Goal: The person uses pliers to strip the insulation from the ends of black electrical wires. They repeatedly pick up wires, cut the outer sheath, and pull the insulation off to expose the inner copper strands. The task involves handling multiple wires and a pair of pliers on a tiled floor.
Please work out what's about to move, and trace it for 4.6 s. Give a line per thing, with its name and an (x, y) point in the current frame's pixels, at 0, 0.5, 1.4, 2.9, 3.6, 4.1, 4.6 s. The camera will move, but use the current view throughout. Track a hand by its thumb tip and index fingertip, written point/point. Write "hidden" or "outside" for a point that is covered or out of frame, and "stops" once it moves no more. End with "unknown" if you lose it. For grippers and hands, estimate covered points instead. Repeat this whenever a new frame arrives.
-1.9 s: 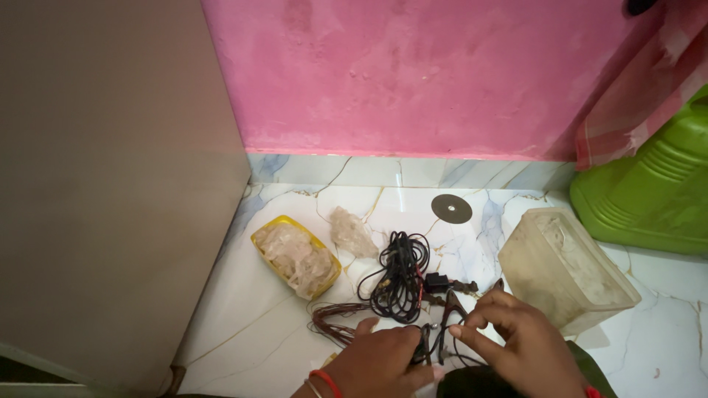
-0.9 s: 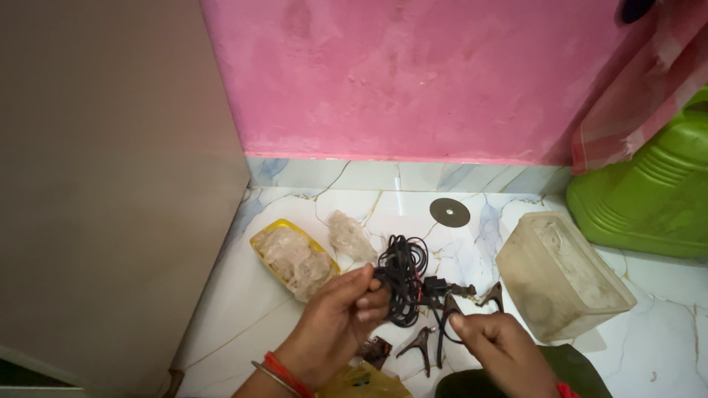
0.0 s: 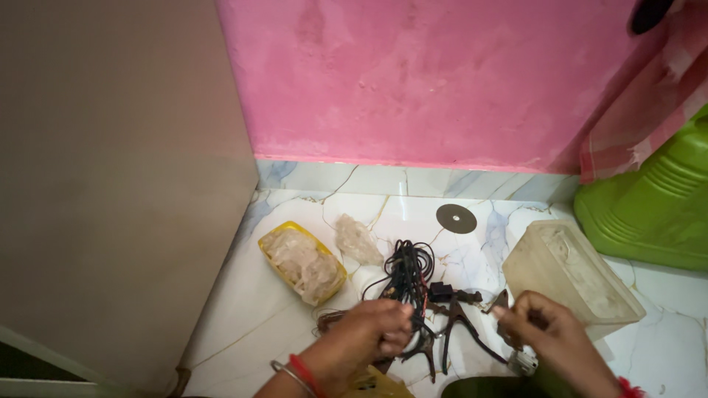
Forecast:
thin black electrical wire: (414, 328) (393, 301) (433, 331) (425, 348) (436, 351) (436, 339) (428, 332)
left hand: (409, 310)/(395, 327) (388, 283)/(383, 304) (415, 302)/(421, 325) (423, 355)/(411, 348) (435, 364)/(423, 369) (423, 331)/(429, 345) (413, 310)/(421, 330)
right hand: (500, 315)/(526, 330) (649, 289)/(643, 284) (463, 325)/(449, 315) (446, 377)/(426, 381) (460, 336)/(436, 326) (438, 362)/(428, 315) (445, 345)/(428, 326)

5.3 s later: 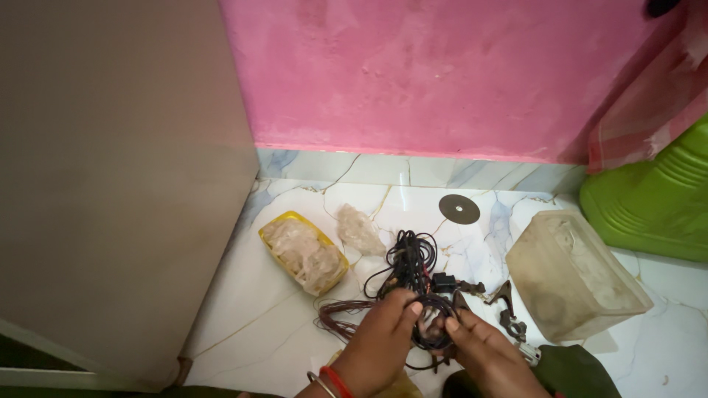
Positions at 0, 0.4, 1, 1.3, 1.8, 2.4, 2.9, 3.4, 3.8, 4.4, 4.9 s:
thin black electrical wire: (433, 322) (441, 324) (436, 344) (436, 335) (435, 343) (440, 336) (436, 332) (435, 334) (444, 332) (450, 339) (439, 331)
left hand: (419, 307)/(423, 306) (428, 321)/(429, 300) (417, 344)/(408, 326) (420, 328)/(408, 318) (416, 337)/(405, 329) (428, 330)/(424, 326) (423, 328)/(432, 309) (409, 342)/(417, 274) (430, 353)/(434, 279) (448, 340)/(434, 295) (426, 322)/(433, 306)
right hand: (454, 325)/(432, 316) (455, 320)/(441, 310) (440, 335)/(437, 318) (438, 331)/(431, 298) (421, 377)/(421, 300) (419, 369)/(429, 298) (421, 363)/(430, 295) (429, 356)/(430, 295) (453, 331)/(431, 302) (467, 308)/(461, 309) (453, 310)/(439, 304)

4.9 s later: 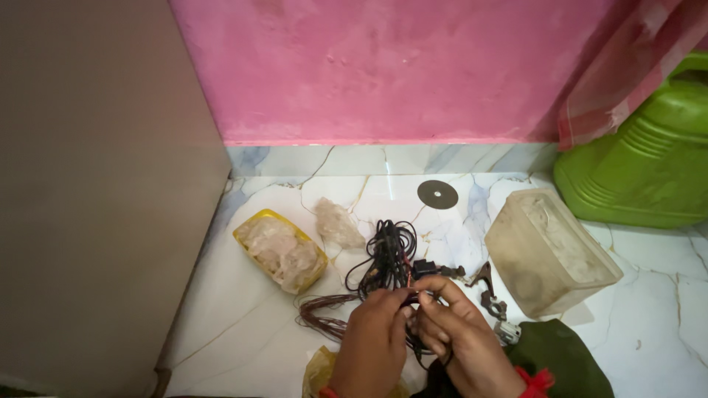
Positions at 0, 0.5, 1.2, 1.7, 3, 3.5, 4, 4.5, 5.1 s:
thin black electrical wire: (415, 318) (416, 317) (421, 306) (409, 307) (430, 302) (427, 305) (429, 306) (437, 298) (424, 311)
left hand: (402, 312)/(408, 294) (398, 315)/(407, 277) (416, 319)/(413, 283) (398, 303)/(399, 280) (415, 316)/(412, 277) (404, 311)/(414, 277) (400, 318)/(418, 270) (395, 296)/(409, 305) (390, 292)/(394, 300)
right hand: (428, 297)/(414, 292) (418, 316)/(412, 286) (435, 298)/(427, 276) (419, 312)/(408, 289) (429, 311)/(426, 284) (418, 313)/(418, 291) (429, 303)/(419, 293) (451, 288)/(445, 295) (431, 306)/(422, 294)

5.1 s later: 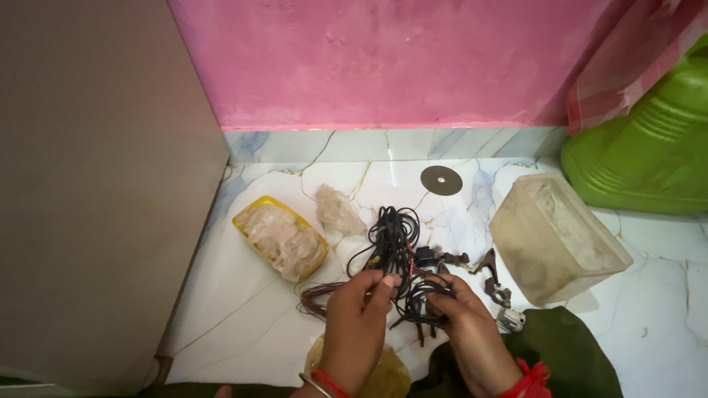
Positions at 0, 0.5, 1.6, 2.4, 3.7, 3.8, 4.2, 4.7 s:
thin black electrical wire: (426, 300) (438, 267) (394, 252) (452, 268) (457, 280) (473, 289) (478, 300) (467, 297)
left hand: (392, 280)/(396, 289) (369, 271)/(378, 275) (194, 235)/(204, 235) (349, 254)/(332, 234) (348, 249)/(345, 246) (338, 243)/(335, 242) (365, 256)/(356, 254) (403, 285)/(400, 275)
right hand: (434, 295)/(425, 282) (473, 270)/(469, 262) (624, 262)/(647, 255) (479, 268)/(481, 255) (491, 261)/(491, 256) (504, 256)/(506, 249) (519, 246)/(528, 241) (476, 268)/(486, 239)

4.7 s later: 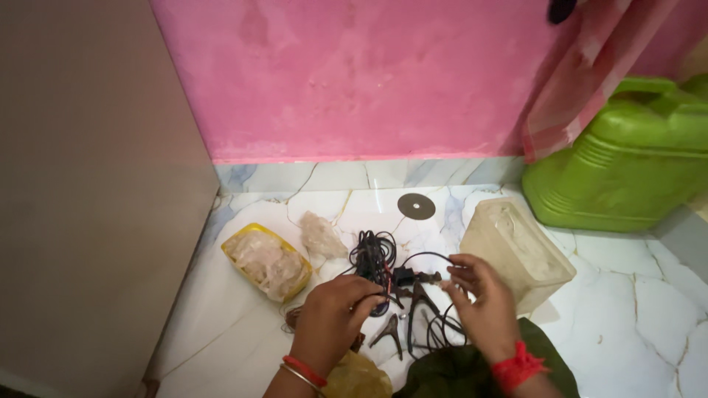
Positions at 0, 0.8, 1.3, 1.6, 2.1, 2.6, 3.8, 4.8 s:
thin black electrical wire: (437, 310) (399, 294) (397, 295) (400, 300) (397, 297) (411, 308) (402, 308) (377, 331)
rusty metal pliers: (391, 328) (391, 328) (391, 328) (391, 328) (391, 328) (391, 328) (411, 348) (420, 294)
left hand: (380, 299)/(377, 291) (374, 279)/(376, 279) (377, 278)/(379, 274) (387, 293)/(385, 273) (381, 298)/(387, 280) (358, 274)/(353, 272) (338, 260)/(338, 258) (364, 279)/(363, 275)
right hand: (446, 284)/(453, 258) (401, 314)/(409, 293) (409, 309)/(406, 287) (417, 298)/(413, 284) (415, 300)/(408, 285) (392, 350)/(393, 347) (426, 331)/(413, 336) (428, 314)/(419, 305)

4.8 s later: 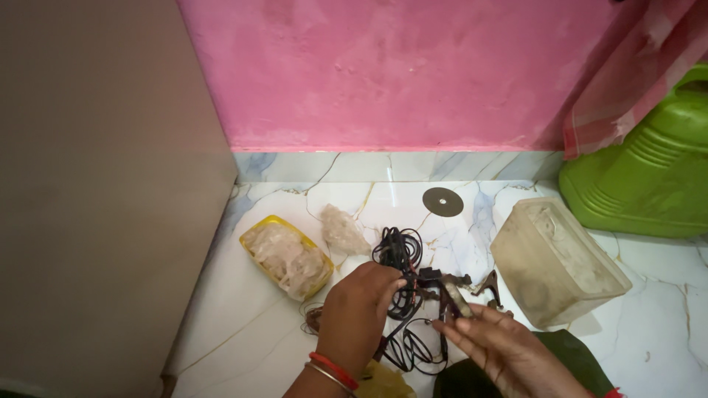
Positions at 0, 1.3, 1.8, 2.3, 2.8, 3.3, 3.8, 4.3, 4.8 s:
thin black electrical wire: (412, 343) (414, 339) (415, 341) (411, 355) (411, 357) (419, 365) (414, 361) stops
left hand: (398, 283)/(396, 278) (411, 299)/(412, 293) (413, 300)/(412, 295) (414, 300)/(417, 297) (421, 298)/(419, 296) (425, 299)/(420, 296) stops
right hand: (465, 323)/(452, 311) (466, 339)/(468, 297) (462, 335)/(465, 289) (473, 312)/(485, 268) (466, 314)/(488, 272) (467, 313)/(489, 273) (477, 313)/(488, 273) (480, 314)/(492, 261) (487, 293)/(487, 262)

